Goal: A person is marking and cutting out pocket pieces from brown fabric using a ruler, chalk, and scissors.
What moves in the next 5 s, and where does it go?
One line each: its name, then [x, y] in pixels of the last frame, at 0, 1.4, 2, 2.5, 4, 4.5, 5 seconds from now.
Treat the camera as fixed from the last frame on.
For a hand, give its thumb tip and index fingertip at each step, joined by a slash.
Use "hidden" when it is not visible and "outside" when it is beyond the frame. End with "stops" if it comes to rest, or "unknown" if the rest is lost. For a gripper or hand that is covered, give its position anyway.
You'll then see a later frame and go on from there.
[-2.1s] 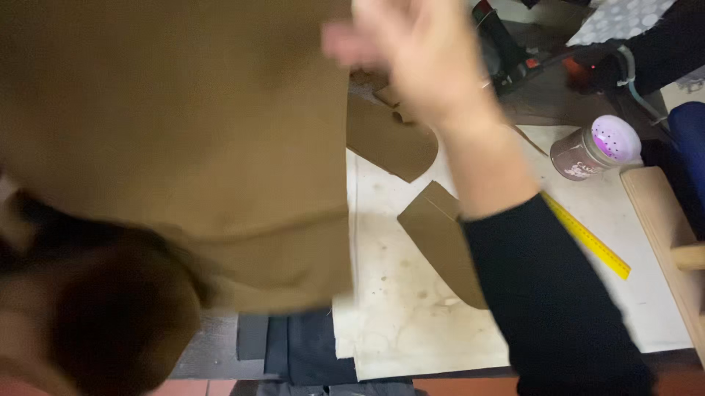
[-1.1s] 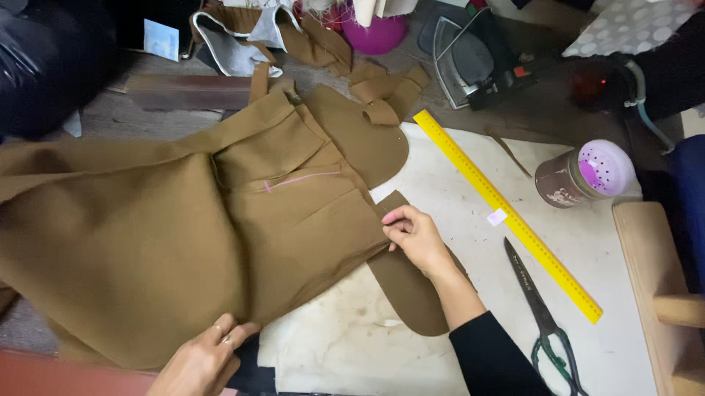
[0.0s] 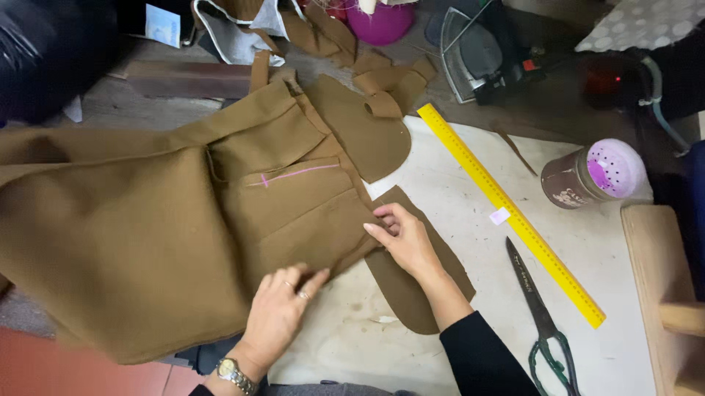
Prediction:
brown trousers: [182, 225] [185, 225] [230, 228] [215, 238] stops
brown pocket piece with chalk line: [416, 280] [416, 280] [416, 280] [416, 280] [415, 264] [352, 255] [320, 269]
left hand: [305, 293]/[325, 269] [330, 296]/[341, 263] [348, 292]/[351, 255] outside [418, 311]/[409, 306] [289, 266]/[279, 257] [258, 292]/[258, 268]
right hand: [368, 226]/[374, 219] [394, 226]/[388, 233] [427, 234]/[421, 239] [478, 238]/[470, 240] [401, 222]/[406, 211] [414, 250]/[407, 227] [385, 259]/[387, 258]

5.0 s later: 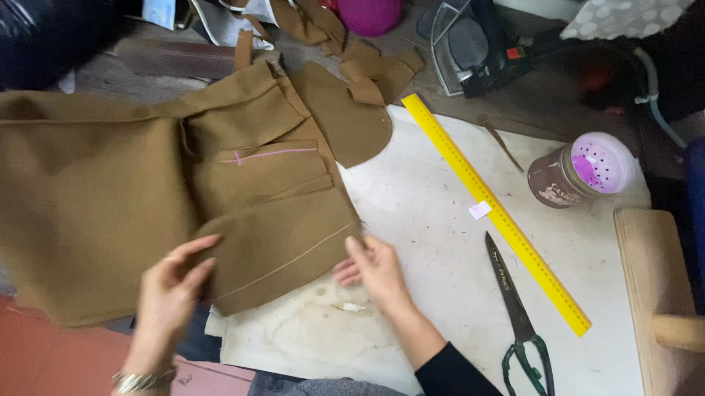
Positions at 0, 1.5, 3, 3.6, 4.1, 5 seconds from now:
brown trousers: [154, 187] [154, 187] [154, 187] [154, 187] [154, 187] [177, 198]
brown pocket piece with chalk line: [282, 249] [284, 250] [366, 262] [409, 274] stops
left hand: [212, 264]/[215, 241] [213, 272]/[219, 255] [307, 328]/[315, 301] [347, 327]/[353, 302] [351, 329]/[358, 310] [208, 305]/[221, 268]
right hand: [348, 242]/[354, 244] [350, 241]/[363, 257] [427, 220]/[436, 234] [440, 225]/[440, 220] [442, 236]/[443, 232] [394, 247]/[392, 248]

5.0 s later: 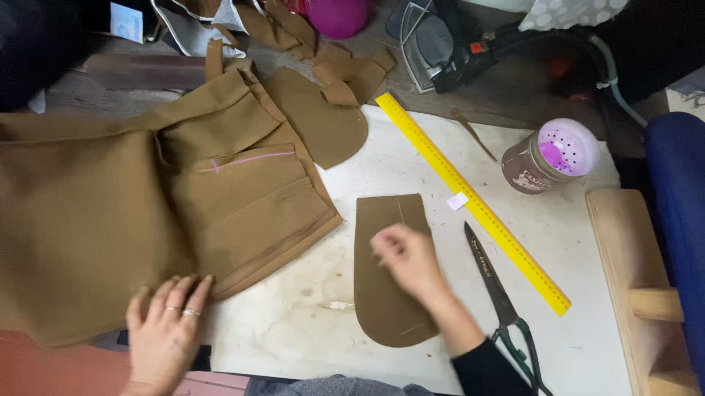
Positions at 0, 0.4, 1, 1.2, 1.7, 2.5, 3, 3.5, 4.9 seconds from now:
brown trousers: [154, 209] [136, 194] [176, 218] [197, 216] [254, 214] [362, 261] [369, 282] [402, 277] [388, 279]
left hand: [197, 314]/[208, 277] [192, 310]/[207, 293] [331, 205]/[369, 205] [339, 210]/[360, 199] [243, 172]/[248, 167] [376, 206]/[378, 203] [355, 208]/[358, 203] [390, 203]/[392, 191] [372, 213]/[395, 193]
right hand: [377, 243]/[376, 243] [273, 320]/[266, 313] [260, 329]/[261, 310] [273, 324]/[271, 318] [348, 352]/[384, 344] [365, 378]/[365, 377] [403, 369]/[417, 352] [410, 339]/[420, 351] [409, 345]/[413, 353]

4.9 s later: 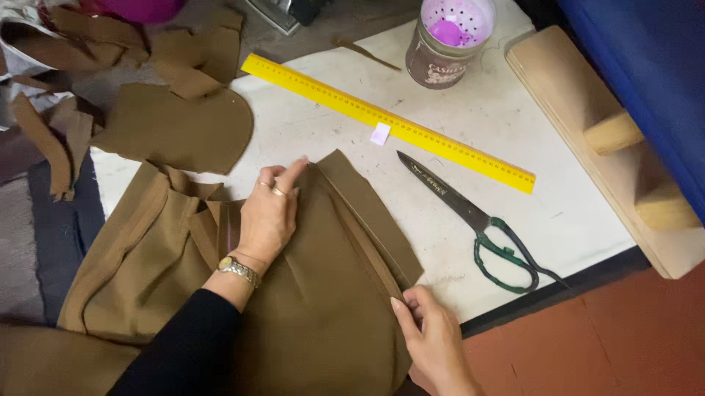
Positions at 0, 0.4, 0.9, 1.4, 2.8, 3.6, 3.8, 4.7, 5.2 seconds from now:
brown trousers: [248, 303] [256, 301] [257, 302] [252, 293] [248, 287] [248, 284] [245, 285] [242, 287] [242, 289]
left hand: [292, 193]/[302, 161] [288, 203]/[318, 175] [291, 204]/[320, 177] [346, 215]/[321, 175] [363, 233]/[332, 185] [381, 253]/[334, 193] [381, 252]/[333, 194] [340, 214]/[325, 181] [356, 219]/[329, 187]
right hand: [395, 302]/[403, 306] [406, 295]/[414, 300] [411, 296]/[418, 301] [408, 293]/[416, 299] [408, 291]/[419, 308] [405, 285]/[398, 263] [397, 283]/[378, 257] [396, 295]/[380, 262] [389, 306]/[381, 265]

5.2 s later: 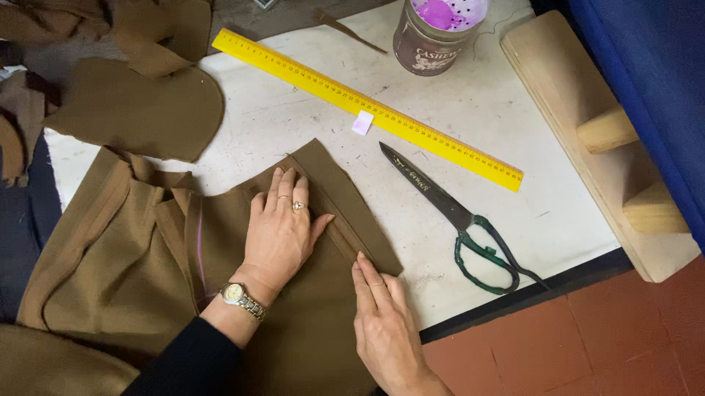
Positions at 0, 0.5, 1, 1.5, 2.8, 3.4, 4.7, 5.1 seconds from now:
pale pink tailor's chalk: [362, 122] [362, 122] [362, 122] [362, 122] [362, 122] [361, 145] [392, 274] [378, 322]
left hand: [332, 215]/[304, 180] [349, 235]/[308, 184] [353, 241]/[314, 187] [368, 267]/[323, 193] [368, 268]/[321, 194] [367, 274]/[321, 197] [369, 265]/[320, 191] [369, 265]/[321, 191]
right hand: [363, 307]/[356, 265] [359, 308]/[357, 266] [357, 320]/[363, 283] [361, 309]/[367, 283] [388, 209]/[385, 215] [360, 155]/[367, 142] [393, 275]/[397, 273] [382, 324]/[385, 323]

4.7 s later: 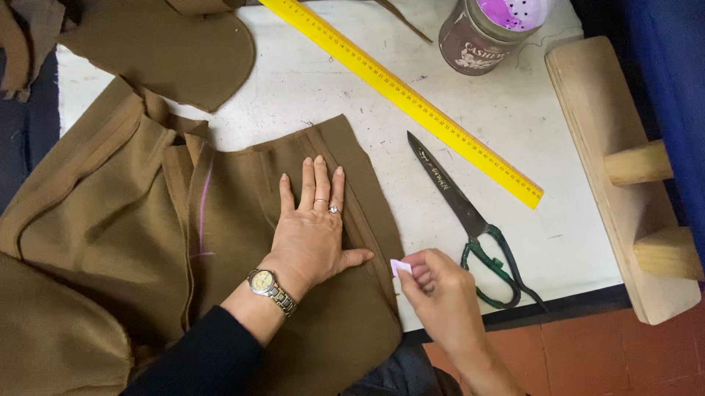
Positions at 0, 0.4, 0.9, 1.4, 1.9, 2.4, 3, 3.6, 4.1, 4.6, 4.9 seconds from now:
pale pink tailor's chalk: [400, 267] [379, 314] [368, 318] [408, 278] [396, 271] [388, 253] [372, 223] [388, 231] [390, 283] [386, 250] [381, 243]
left hand: [373, 256]/[339, 169] [373, 255]/[340, 170] [374, 255]/[342, 170] [378, 267]/[339, 169] [380, 266]/[339, 170] [380, 267]/[338, 169] [374, 267]/[338, 171] [376, 271]/[337, 172] [369, 241]/[339, 168] stops
right hand: [400, 269]/[405, 268] [383, 317]/[386, 316] [373, 323]/[375, 325] [407, 288]/[406, 285] [393, 271]/[407, 283] [386, 256]/[399, 268] [373, 228]/[380, 233] [393, 236]/[397, 238] [394, 290]/[395, 286] [388, 253]/[401, 262] [381, 248]/[392, 255]

